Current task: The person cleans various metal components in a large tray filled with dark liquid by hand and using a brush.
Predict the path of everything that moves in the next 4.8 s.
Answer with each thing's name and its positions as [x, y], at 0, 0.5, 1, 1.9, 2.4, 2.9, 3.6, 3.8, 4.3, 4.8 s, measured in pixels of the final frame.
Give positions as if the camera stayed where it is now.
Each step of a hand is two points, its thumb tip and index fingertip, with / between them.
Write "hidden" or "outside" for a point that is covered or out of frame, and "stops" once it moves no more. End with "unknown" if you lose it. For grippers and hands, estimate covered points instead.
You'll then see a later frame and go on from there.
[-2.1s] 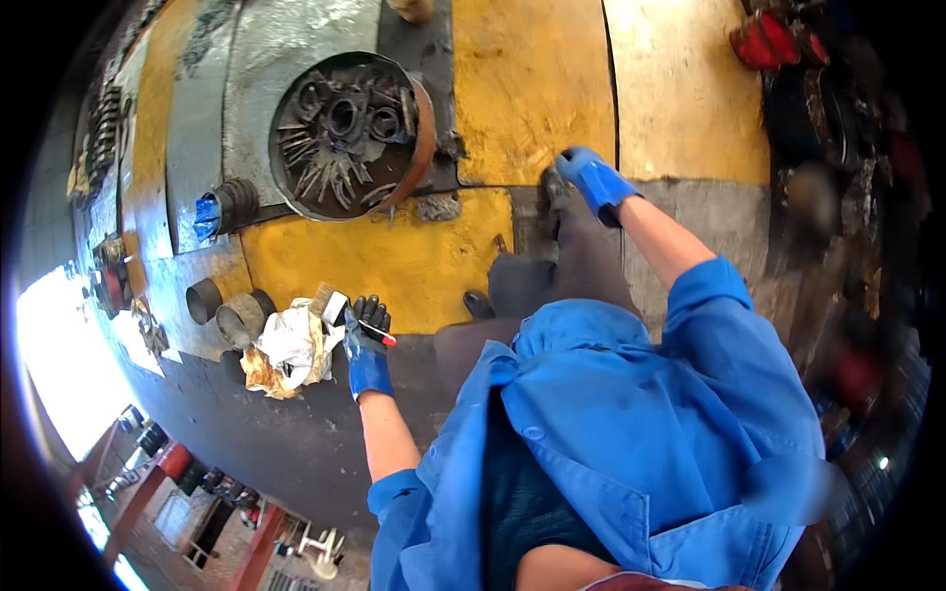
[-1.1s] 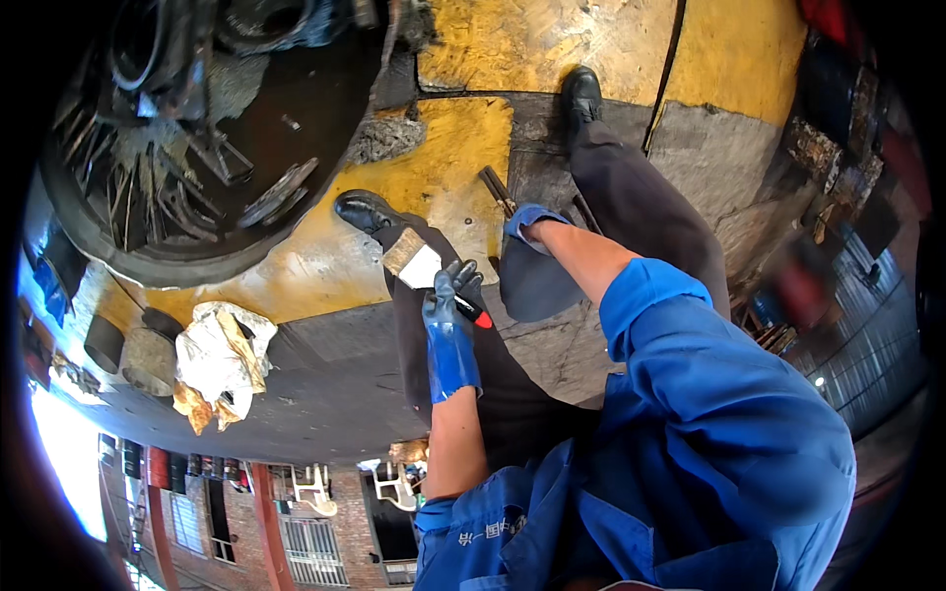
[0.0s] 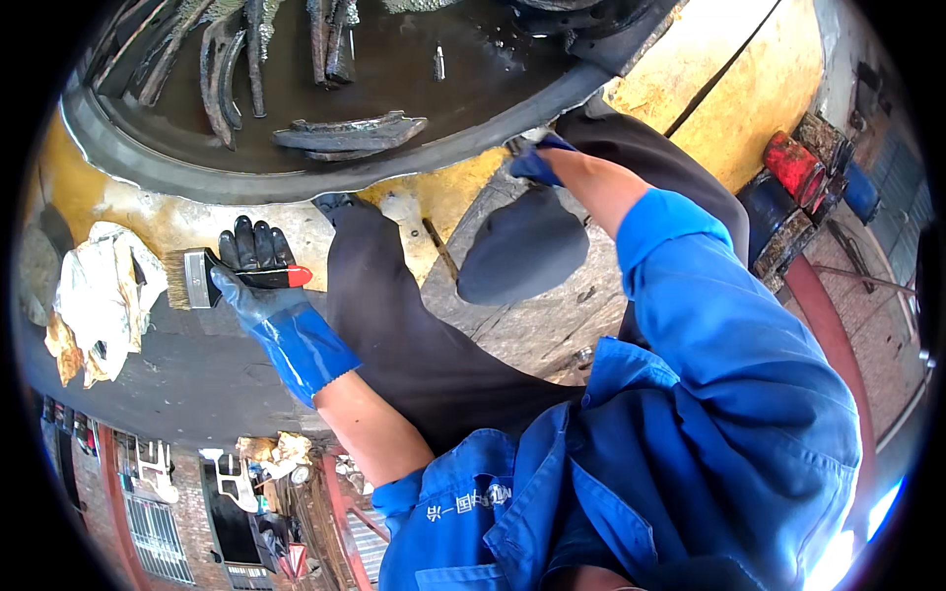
paintbrush with red-tipped handle: [229, 278] [107, 323] [110, 225] outside outside outside [452, 135] [332, 144] [491, 125] outside
low stool with dark seat: [523, 248] [536, 218] hidden hidden hidden hidden hidden hidden hidden hidden
left hand: [206, 270]/[223, 234] [89, 327]/[80, 271] [87, 234]/[104, 123] [455, 36]/[446, 5] [473, 143]/[452, 129] [465, 139]/[457, 133] [514, 104]/[508, 97] [571, 113]/[559, 102] [526, 154]/[513, 123] [507, 110]/[497, 99]
right hand: [511, 168]/[522, 172] [524, 144]/[530, 138] [423, 185]/[420, 152] [524, 83]/[486, 63] [500, 52]/[468, 37] [469, 127]/[436, 110] [447, 202]/[425, 185] [413, 184]/[390, 153] [468, 187]/[449, 167] [589, 93]/[538, 25]

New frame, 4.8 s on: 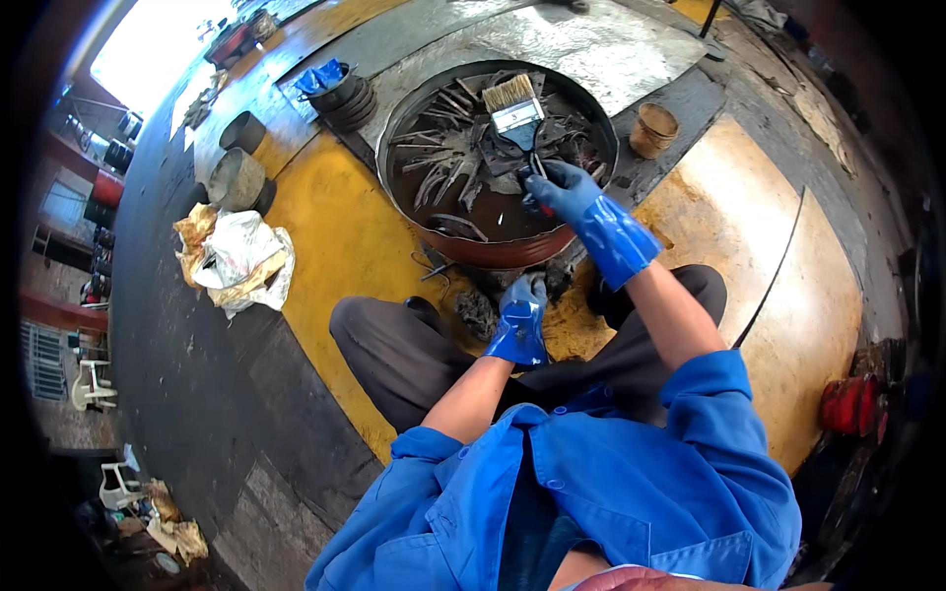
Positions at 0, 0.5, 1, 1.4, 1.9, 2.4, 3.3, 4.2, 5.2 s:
paintbrush with red-tipped handle: [525, 139] [517, 203] [519, 210] [521, 205] [520, 207] [521, 212] [508, 212] [498, 222] [502, 231]
rusty square flange plate: [457, 226] [457, 226] [467, 243] [456, 228] [437, 202] [448, 108] [472, 93] stops
left hand: [538, 279]/[536, 276] [450, 232]/[445, 215] [444, 240]/[450, 235] [435, 228]/[441, 217] [405, 194]/[418, 191] [419, 103]/[417, 103] [422, 147]/[415, 156] [454, 198]/[432, 207] [450, 209]/[426, 206]
right hand: [527, 181]/[523, 177] [544, 207]/[546, 200] [536, 209]/[544, 203] [540, 201]/[543, 195] [537, 197]/[540, 190] [534, 203]/[539, 200] [524, 205]/[529, 204] [509, 218]/[513, 211] [511, 228]/[517, 222]

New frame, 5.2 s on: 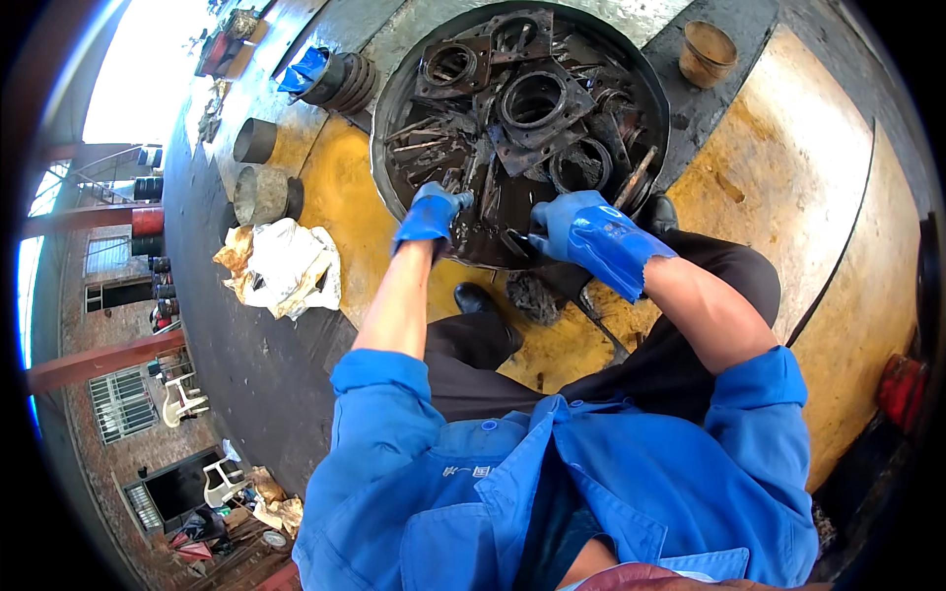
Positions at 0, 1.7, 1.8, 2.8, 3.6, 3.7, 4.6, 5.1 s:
paintbrush with red-tipped handle: [525, 241] [497, 245] [503, 244] [507, 244] [505, 244] [507, 243] [503, 245] [501, 216]
left hand: [469, 197]/[442, 195] [431, 136]/[409, 123] [432, 135]/[412, 121] [442, 123]/[416, 129] [446, 121]/[424, 125] [447, 123]/[427, 126] [434, 120]/[426, 126] [443, 122]/[426, 128]
right hand: [534, 239]/[544, 222] [530, 253]/[547, 247] [529, 254]/[545, 248] [532, 254]/[551, 249] [534, 251]/[551, 244] [535, 253]/[552, 245] [525, 255]/[542, 250] [529, 250]/[528, 244]

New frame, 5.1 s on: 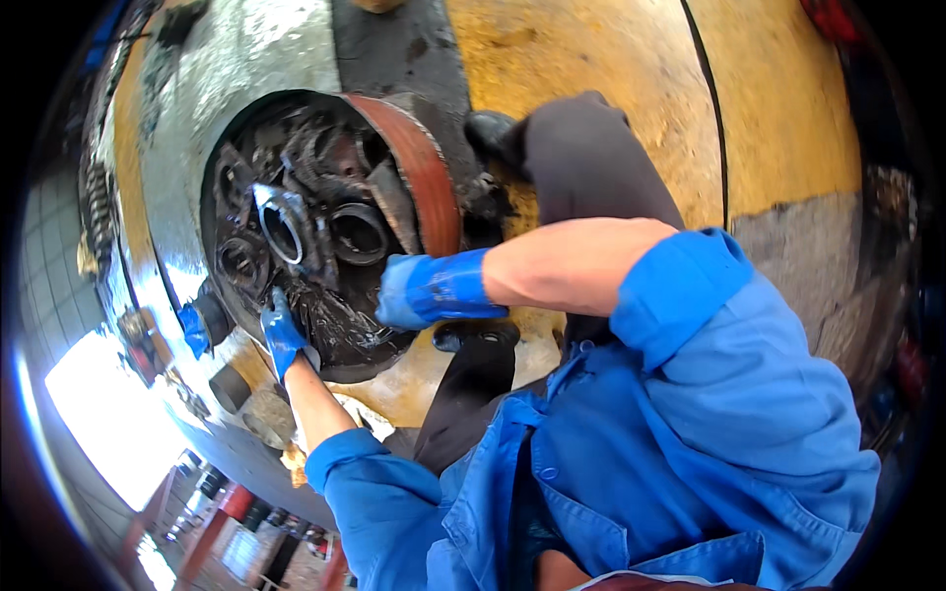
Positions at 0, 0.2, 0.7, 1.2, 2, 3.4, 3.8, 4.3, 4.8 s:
paintbrush with red-tipped handle: [364, 321] [359, 326] [384, 313] [361, 277] [334, 277] [296, 228] [302, 220] [295, 210] [335, 250]
square flange with raised ring: [282, 229] [282, 229] [282, 229] [282, 229] [273, 239] [243, 255] stops
dark square flange with ring: [358, 233] [358, 233] [358, 233] [358, 233] [358, 233] [358, 233] [358, 233] [345, 264] [302, 305]
left hand: [279, 287]/[280, 296] [278, 301]/[273, 310] [285, 325]/[270, 306] [329, 308]/[308, 310] [320, 262]/[284, 243] [289, 276]/[268, 295] [369, 230]/[359, 252] [337, 262]/[337, 260] [287, 307]/[273, 308]
right hand: [406, 317]/[404, 309] [404, 329]/[400, 323] [384, 296]/[373, 287] [347, 258]/[340, 235] [324, 277]/[326, 242] [292, 209]/[300, 184] [288, 203]/[301, 174] [284, 192]/[294, 161] [315, 250]/[319, 218]

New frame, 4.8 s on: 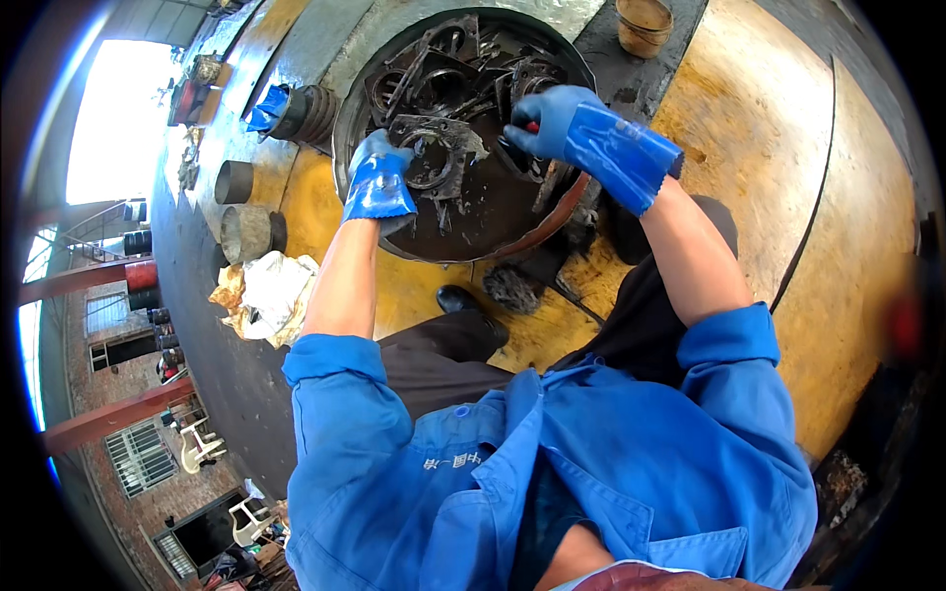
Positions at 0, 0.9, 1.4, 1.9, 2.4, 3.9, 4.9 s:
paintbrush with red-tipped handle: [513, 148] [508, 166] [500, 160] [503, 145] [514, 89] [491, 172] [519, 142]
dark square flange with ring: [433, 157] [350, 112] [355, 108] [362, 113] stops
oily square flange plate: [547, 186] [547, 186] [547, 186] [547, 186] [555, 164] [369, 85] [389, 73]
left hand: [408, 150]/[393, 141] [352, 111]/[325, 113] [357, 109]/[340, 111] [391, 143]/[377, 138] [564, 189]/[547, 195] [352, 90]/[373, 80] [500, 189]/[466, 155]
right hand: [508, 133]/[521, 121] [500, 153]/[517, 149] [491, 160]/[508, 154] [488, 154]/[504, 149] [506, 94]/[528, 93] [478, 168]/[492, 166] [506, 148]/[517, 138]

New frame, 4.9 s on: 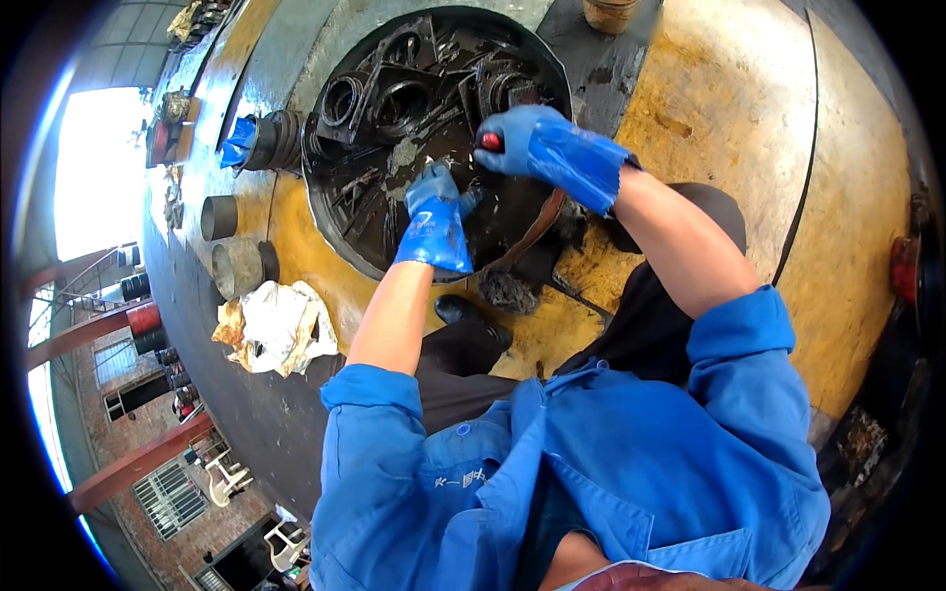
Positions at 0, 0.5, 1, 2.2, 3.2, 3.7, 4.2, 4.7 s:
paintbrush with red-tipped handle: [491, 149] [503, 79] [493, 75] [501, 71] [536, 38] [543, 44] [527, 51] [510, 57]
bunch of oily metal strips: hidden hidden hidden [485, 210] [516, 97] [508, 84] [503, 89] hidden
left hand: [480, 196]/[440, 166] [480, 186]/[461, 175] [464, 186]/[449, 179] [484, 187]/[468, 174] [547, 126]/[517, 117] [546, 95]/[510, 92] [482, 171]/[456, 168] [486, 164]/[469, 177]
right hand: [478, 159]/[489, 144] [507, 69]/[515, 63] [501, 63]/[505, 62] [511, 51]/[517, 57] [551, 30]/[553, 32] [556, 33]/[566, 43] [545, 44]/[547, 44] [524, 47]/[526, 49]

